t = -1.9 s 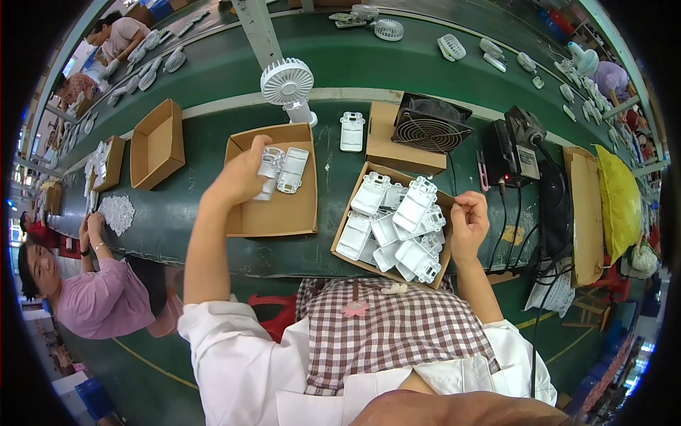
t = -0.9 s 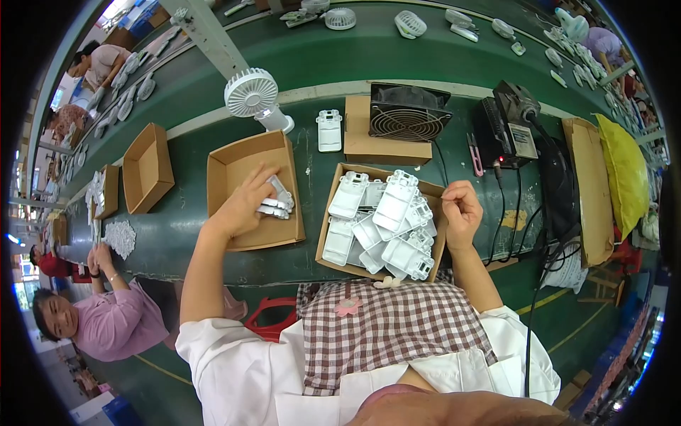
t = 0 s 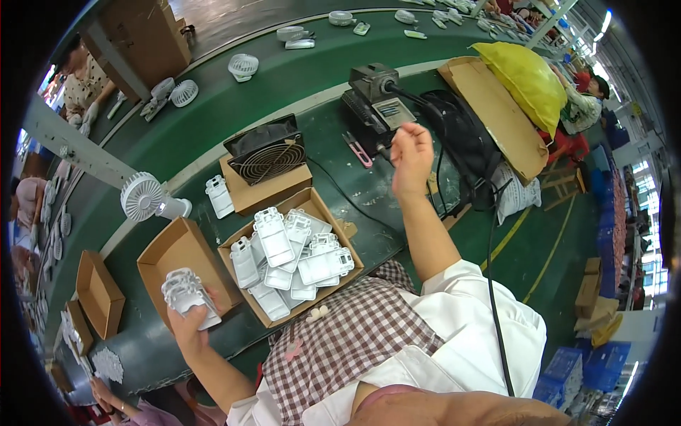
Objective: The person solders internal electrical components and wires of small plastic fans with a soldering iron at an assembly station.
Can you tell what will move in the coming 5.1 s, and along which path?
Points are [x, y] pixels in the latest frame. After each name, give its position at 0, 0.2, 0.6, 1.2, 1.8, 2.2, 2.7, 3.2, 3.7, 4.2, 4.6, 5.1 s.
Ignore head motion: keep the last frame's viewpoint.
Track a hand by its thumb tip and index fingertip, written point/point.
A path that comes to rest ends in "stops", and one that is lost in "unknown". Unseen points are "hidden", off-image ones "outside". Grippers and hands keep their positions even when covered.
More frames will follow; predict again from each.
stack of white plastic fan housings: [190, 297] [218, 268] [239, 248] [251, 231] [246, 233] [245, 234] [245, 234] [248, 233] [248, 233] [247, 250] [154, 227] [148, 196]
black soldering iron: [406, 95] [414, 97] [415, 94] [345, 201] [310, 231] [310, 233] [309, 233] [310, 232] [309, 232] [327, 235] [328, 232] [327, 228]
left hand: [204, 304]/[193, 275] [231, 280]/[223, 253] [251, 252]/[236, 228] [262, 233]/[246, 217] [257, 235]/[246, 221] [256, 235]/[248, 223] [256, 234]/[247, 222] [260, 235]/[251, 224] [261, 235]/[251, 224] [264, 254]/[243, 235] [164, 223]/[156, 217] [154, 195]/[150, 192]
right hand: [398, 132]/[403, 125] [406, 101]/[414, 98] [400, 85]/[403, 87] [349, 187]/[354, 183] [308, 223]/[316, 223] [303, 228]/[312, 227] [302, 228]/[310, 225] [304, 222]/[314, 225] [303, 223]/[312, 225] [331, 231]/[333, 221] [333, 228]/[333, 217] [330, 221]/[331, 214]

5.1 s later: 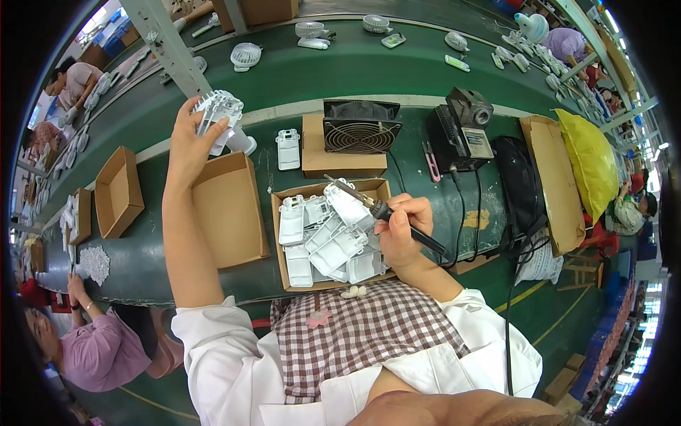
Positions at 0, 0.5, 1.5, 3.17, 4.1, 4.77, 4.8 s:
stack of white plastic fan housings: [216, 120] [212, 126] [303, 197] [309, 198] [303, 203] stops
black soldering iron: [395, 219] [393, 218] [380, 225] hidden [384, 229] [377, 227] [377, 227]
left hand: [224, 121]/[219, 117] [217, 123]/[213, 122] [308, 196]/[303, 185] [313, 202]/[303, 185] [303, 202]/[309, 194] stops
right hand: [397, 214]/[397, 209] [395, 211]/[396, 206] [370, 218]/[380, 217] unknown

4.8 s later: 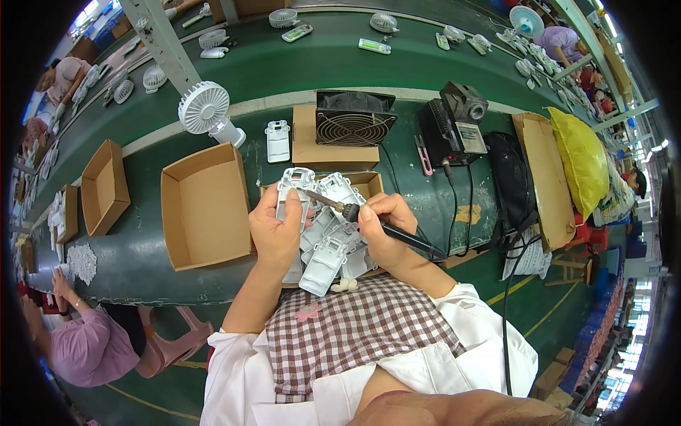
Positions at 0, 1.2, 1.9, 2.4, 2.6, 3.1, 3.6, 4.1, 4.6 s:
single white plastic fan housing: [278, 142] [278, 142] [278, 142] [278, 142] [276, 140] [269, 131] [248, 193] [275, 226] [286, 224]
black soldering iron: [372, 222] [372, 220] [385, 222] [510, 186] [513, 171] [488, 123] stops
left hand: [294, 191]/[301, 186] [300, 195]/[304, 186] [302, 203]/[299, 189] [265, 154]/[261, 150] [275, 143]/[262, 136] [270, 132]/[264, 129] [251, 194]/[253, 180] [277, 222]/[279, 211] [296, 226]/[287, 218]
right hand: [360, 213]/[369, 215] [361, 211]/[370, 213] [386, 212]/[390, 215] [511, 168]/[507, 177] [514, 153]/[511, 162] [473, 107]/[478, 112] [381, 219]/[387, 203] [368, 218]/[370, 202] [301, 226]/[302, 220]

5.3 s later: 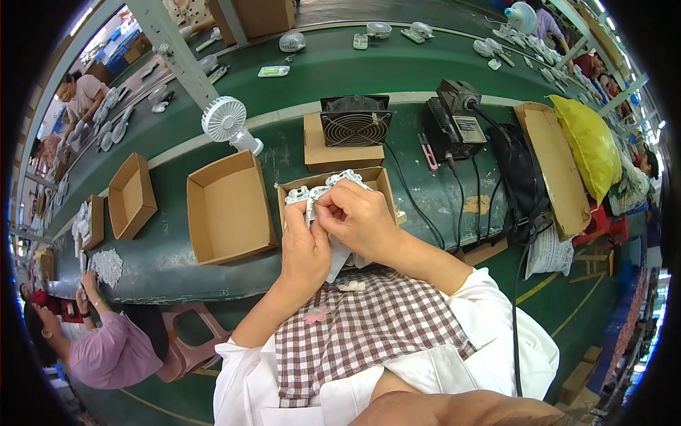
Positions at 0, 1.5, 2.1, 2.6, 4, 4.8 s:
single white plastic fan housing: [313, 211] [275, 230] [252, 248] [255, 246] [277, 212] [291, 214]
left hand: [318, 221]/[311, 207] [272, 234]/[266, 223] [250, 248]/[246, 239] [252, 241]/[250, 232] [277, 206]/[277, 194] [297, 212]/[296, 200]
right hand: [324, 209]/[327, 205] [393, 206]/[403, 206] [277, 186]/[281, 176] [279, 184]/[286, 175] [277, 200]/[279, 192] [294, 205]/[300, 196]

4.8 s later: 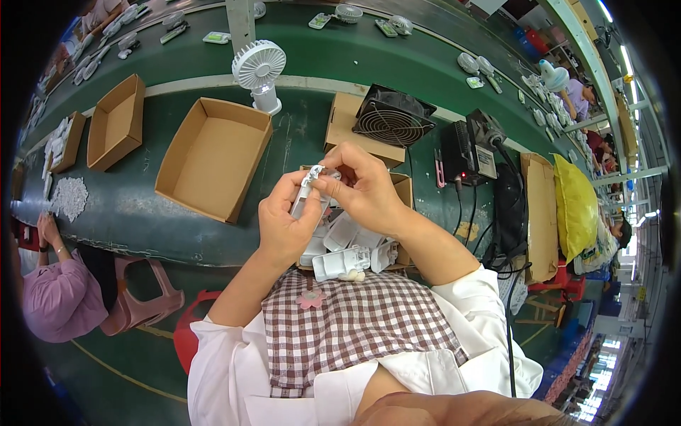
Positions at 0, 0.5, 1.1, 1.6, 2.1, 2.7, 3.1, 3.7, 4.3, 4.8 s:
single white plastic fan housing: [309, 192] [318, 194] [318, 196] [317, 195] [319, 197] [310, 194] [310, 185] [316, 187] [322, 177] [325, 180]
black soldering iron: [504, 152] [504, 152] [504, 152] [504, 152] [504, 152] [504, 152] [507, 159] [514, 182] [419, 206] [403, 208]
left hand: [316, 191]/[317, 179] [319, 191]/[324, 180] [320, 190]/[327, 182] [319, 196]/[327, 179] [324, 199]/[330, 182] [314, 186]/[316, 175] [312, 181]/[317, 169] [321, 182]/[324, 170] [325, 172]/[326, 162] [327, 175]/[330, 163]
right hand: [317, 184]/[327, 177] [329, 189]/[333, 178] [327, 190]/[332, 179] [329, 192]/[332, 179] [332, 194]/[336, 181] [389, 170]/[393, 156] [498, 150]/[505, 150] [513, 167]/[510, 174] [406, 203]/[413, 203] [391, 203]/[397, 208]

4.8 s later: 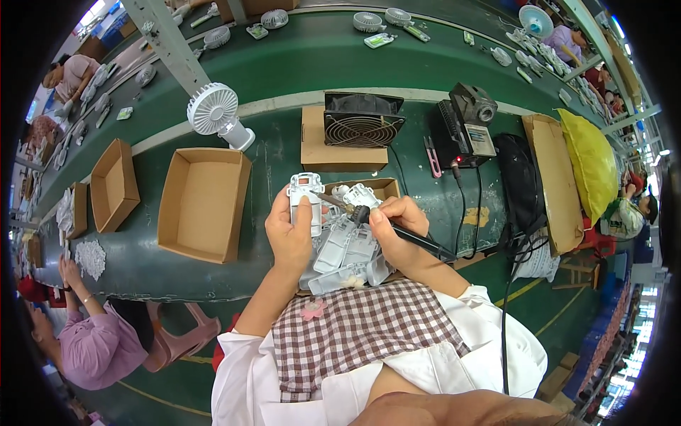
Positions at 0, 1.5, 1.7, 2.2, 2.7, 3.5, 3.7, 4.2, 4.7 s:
single white plastic fan housing: [305, 203] [312, 205] [313, 205] [313, 203] [300, 219] hidden hidden hidden hidden
black soldering iron: [381, 223] [379, 220] [382, 219] [389, 218] [401, 214] [409, 218] [414, 219] [469, 233] [492, 222]
cardboard box of white housings: [348, 235] [348, 235] [348, 235] [348, 235] [348, 235] [341, 230] [339, 229] [332, 230] [278, 225]
left hand: [305, 198]/[308, 184] [312, 201]/[312, 185] [312, 202]/[313, 186] [312, 202]/[307, 183] [318, 237]/[306, 217] [294, 252]/[279, 246] [293, 252]/[280, 247] [285, 261]/[281, 257] [188, 272]/[189, 276]

